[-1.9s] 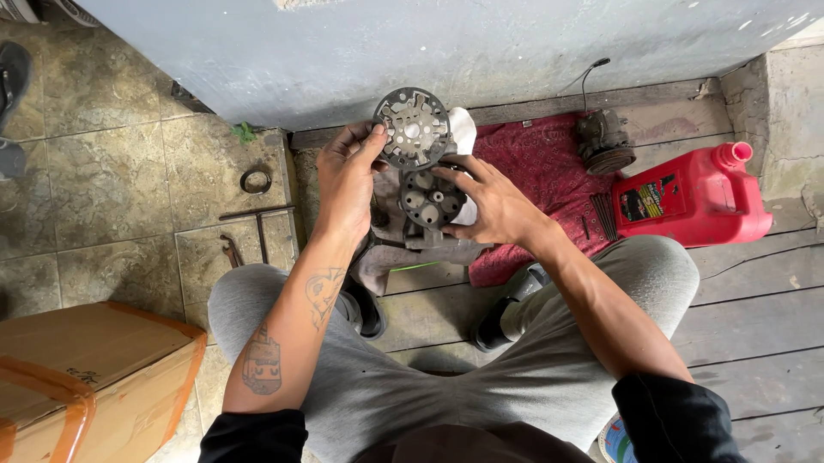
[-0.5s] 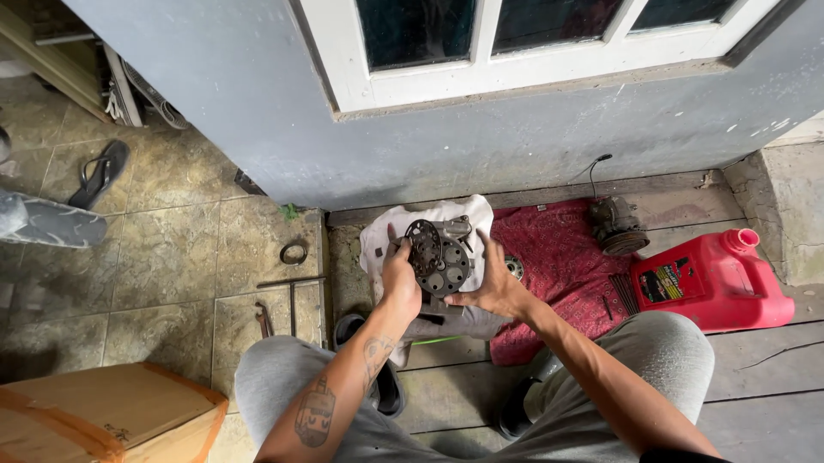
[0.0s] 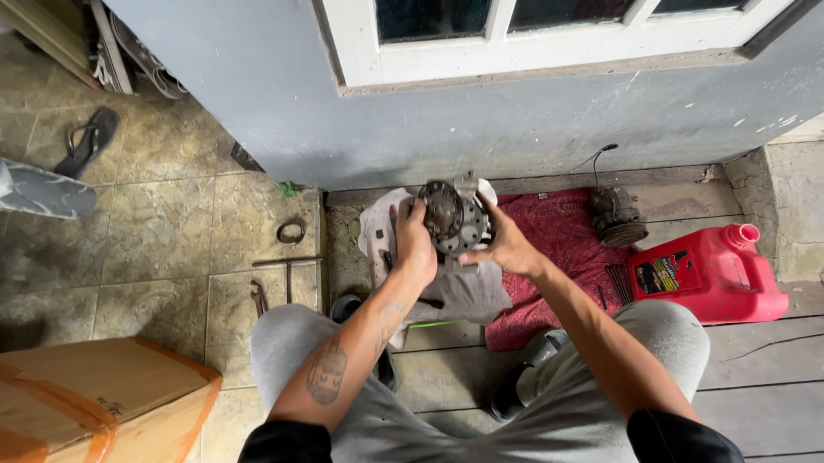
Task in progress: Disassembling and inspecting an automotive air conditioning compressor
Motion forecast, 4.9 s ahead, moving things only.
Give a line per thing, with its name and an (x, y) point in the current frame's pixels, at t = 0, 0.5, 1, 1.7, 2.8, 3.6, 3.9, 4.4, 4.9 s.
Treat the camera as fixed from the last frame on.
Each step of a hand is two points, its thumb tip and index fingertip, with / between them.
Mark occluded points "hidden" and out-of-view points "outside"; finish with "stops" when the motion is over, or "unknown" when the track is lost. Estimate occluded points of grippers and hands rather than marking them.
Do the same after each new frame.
round perforated valve plate: (439, 210) (429, 193) (433, 193) (408, 269) (437, 269) stops
metal compressor body with shaft: (458, 224) (450, 209) (456, 207) (458, 205) (474, 207) (482, 184) (484, 176) (474, 184) (453, 180)
left hand: (422, 191)/(407, 189) (412, 182)/(418, 177) (419, 186)/(421, 185) (402, 252)/(402, 251) (449, 207)/(436, 198) (436, 171)/(442, 178) (418, 164)/(460, 169) (410, 173)/(444, 169) (405, 168)/(433, 168)
right hand: (454, 260)/(475, 185) (451, 242)/(467, 168) (453, 242)/(472, 172) (457, 232)/(480, 176) (475, 234)/(489, 181) (523, 205)/(495, 185) (532, 196)/(484, 179) (513, 218)/(496, 203) (476, 210)/(492, 149)

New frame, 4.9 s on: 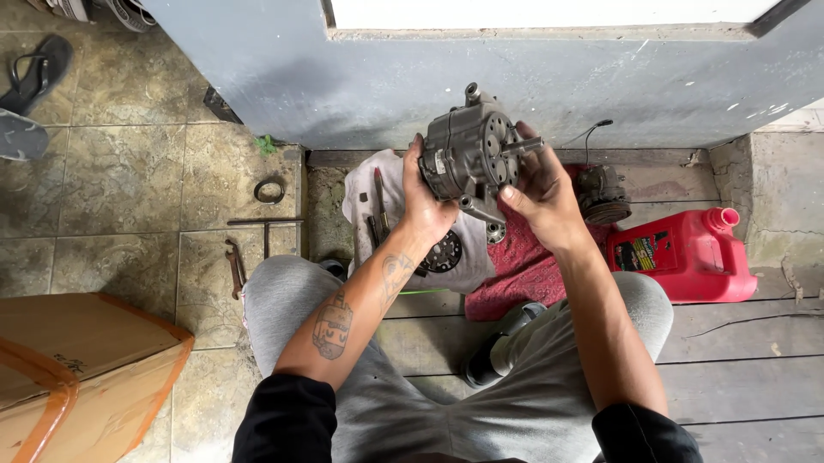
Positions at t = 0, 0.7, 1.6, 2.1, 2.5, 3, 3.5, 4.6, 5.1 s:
metal compressor body with shaft: (470, 153) (504, 156) (517, 155) (527, 155) (536, 157) (531, 158) (532, 162) (532, 160) (547, 156)
compressor end cover with mounting ears: (434, 175) (434, 175) (434, 175) (434, 175) (434, 175) (434, 175) (434, 175) (444, 176) (384, 112)
left hand: (417, 135)/(447, 137) (476, 123)/(470, 100) (511, 174)/(479, 112) (501, 173)/(485, 100) (509, 165)/(494, 102) (547, 175)/(504, 100) (440, 153)/(402, 132) (450, 186)/(432, 181) (371, 127)/(385, 98)
right hand: (495, 191)/(519, 122) (565, 153)/(504, 146) (592, 156)/(521, 143) (595, 170)/(534, 158) (595, 159)/(535, 155) (581, 154)/(514, 153) (578, 153)/(509, 154) (585, 153)/(515, 154) (598, 152)/(524, 151)

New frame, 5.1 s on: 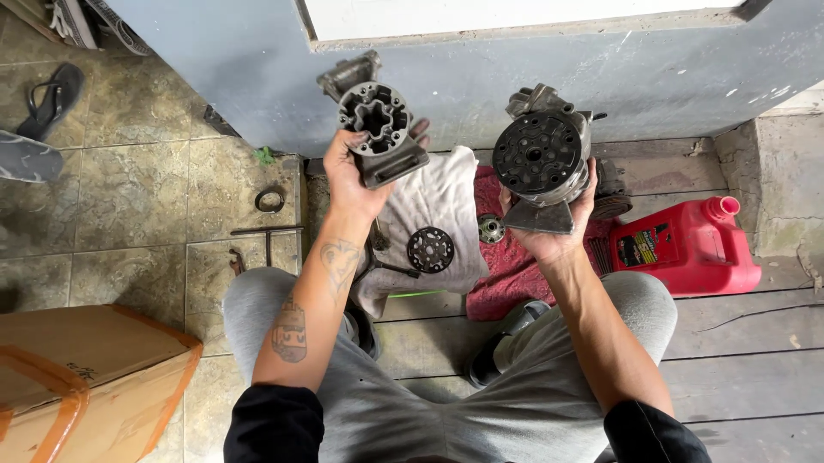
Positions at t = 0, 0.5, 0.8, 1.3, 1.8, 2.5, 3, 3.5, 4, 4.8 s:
metal compressor body with shaft: (542, 157) (525, 160) (512, 166) (514, 166) (512, 168) (517, 169) (515, 171) (521, 173) stops
compressor end cover with mounting ears: (373, 120) (416, 129) (431, 153) (441, 150) (454, 151) (463, 156) (441, 152) (457, 159) stops
left hand: (365, 134)/(379, 105) (388, 109)/(416, 100) (436, 144)/(428, 128) (455, 149)/(448, 131) (465, 153)/(459, 133) (486, 172)/(462, 138) (440, 144)/(440, 132) (475, 166)/(459, 140) (474, 162)/(464, 146) (463, 152)/(458, 139)
right hand: (593, 152)/(520, 152) (586, 150)/(513, 149) (586, 151)/(513, 150) (583, 153)/(522, 157) (578, 156)/(527, 162) (572, 158)/(529, 166) (570, 161)/(535, 165) (563, 172)/(559, 141) (561, 174)/(570, 144) (565, 172)/(570, 139)

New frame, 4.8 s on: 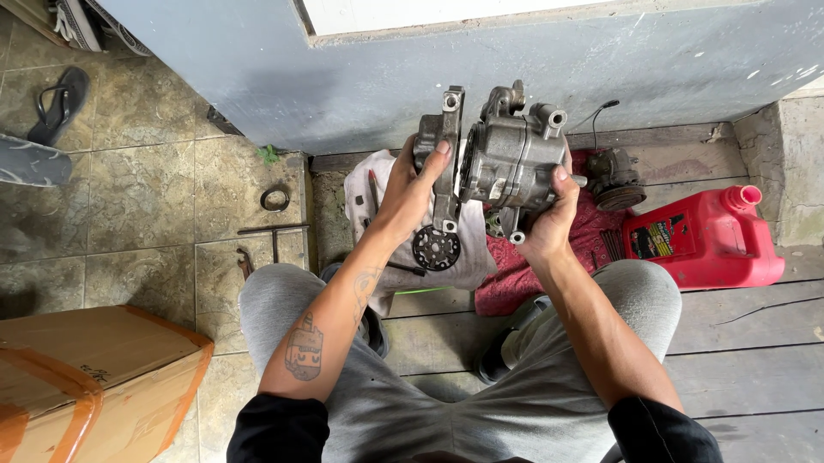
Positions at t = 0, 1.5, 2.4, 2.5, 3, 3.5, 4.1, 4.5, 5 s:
metal compressor body with shaft: (514, 163) (510, 163) (523, 177) (522, 179) (519, 180) (502, 170) (472, 173) (458, 174) (449, 178)
compressor end cover with mounting ears: (440, 154) (448, 157) (453, 172) (449, 175) (450, 180) (441, 175) (433, 186) hidden hidden
left hand: (452, 149)/(448, 136) (464, 152)/(452, 144) (477, 203)/(459, 139) (476, 210)/(454, 141) (478, 219)/(456, 149) (455, 171)/(436, 146) (421, 159)/(449, 168) (420, 171)/(437, 179) (418, 172)/(425, 185)
right hand: (557, 165)/(563, 130) (550, 167)/(553, 131) (564, 200)/(573, 130) (562, 202)/(566, 128) (561, 204)/(564, 128) (571, 172)/(546, 125) (467, 186)/(506, 141) (446, 195)/(484, 143) (434, 196)/(469, 147)

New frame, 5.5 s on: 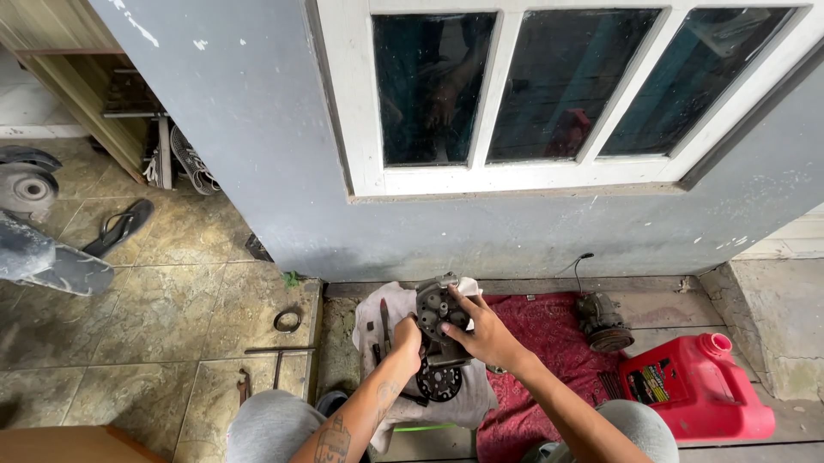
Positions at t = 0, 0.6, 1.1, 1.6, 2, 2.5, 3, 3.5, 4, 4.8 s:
round perforated valve plate: (439, 379) (439, 379) (439, 379) (441, 366) (433, 376) (379, 293) (403, 278) (418, 290) (423, 302) (421, 286)
metal compressor body with shaft: (443, 315) (446, 312) (441, 303) (442, 301) (443, 300) (442, 306) (439, 308) (446, 318) (445, 334) (439, 339)
left hand: (403, 297)/(406, 315) (432, 296)/(419, 281) (387, 357)/(381, 353) (444, 371)/(408, 351) (422, 362)/(413, 368) (365, 281)/(359, 285) (394, 286)/(394, 284) (403, 303)/(399, 302) (413, 307)/(413, 309) (412, 297)/(411, 294)
right hand: (440, 329)/(447, 285) (439, 335)/(450, 281) (437, 324)/(448, 272) (436, 320)/(448, 270) (436, 322)/(447, 269) (438, 328)/(449, 274) (438, 331)/(449, 275) (447, 348)/(462, 290) (448, 368)/(458, 304) (445, 376)/(451, 307)

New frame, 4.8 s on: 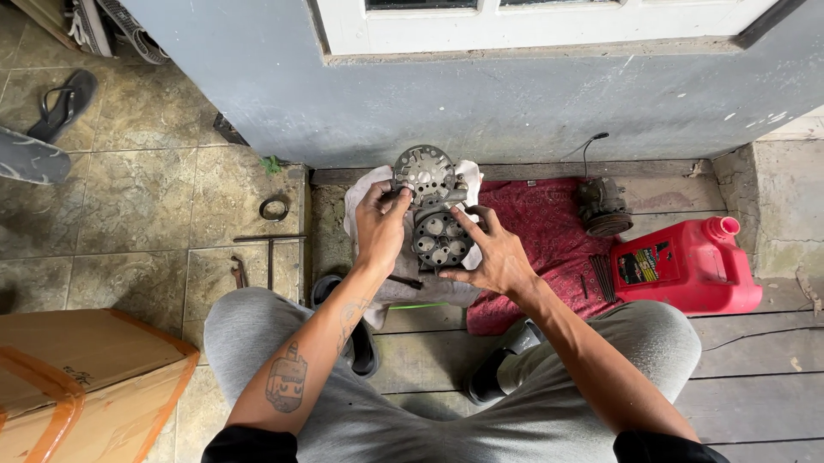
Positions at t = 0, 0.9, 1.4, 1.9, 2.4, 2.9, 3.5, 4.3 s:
round perforated valve plate: (425, 176) (497, 125) (502, 140) (454, 181) (456, 171) (456, 173) (455, 181) (470, 154)
left hand: (410, 193)/(408, 189) (406, 169)/(405, 150) (382, 157)/(391, 160) (432, 183)/(430, 167) (426, 176)/(427, 171) (419, 192)/(426, 162) (430, 182)/(429, 168) (368, 204)/(361, 197)
right hand: (443, 277)/(454, 205) (501, 147)/(508, 150) (518, 140)/(515, 146) (486, 176)/(471, 162) (474, 177)/(481, 169) (485, 179)/(483, 176) (470, 184)/(475, 157) (493, 161)/(506, 142)

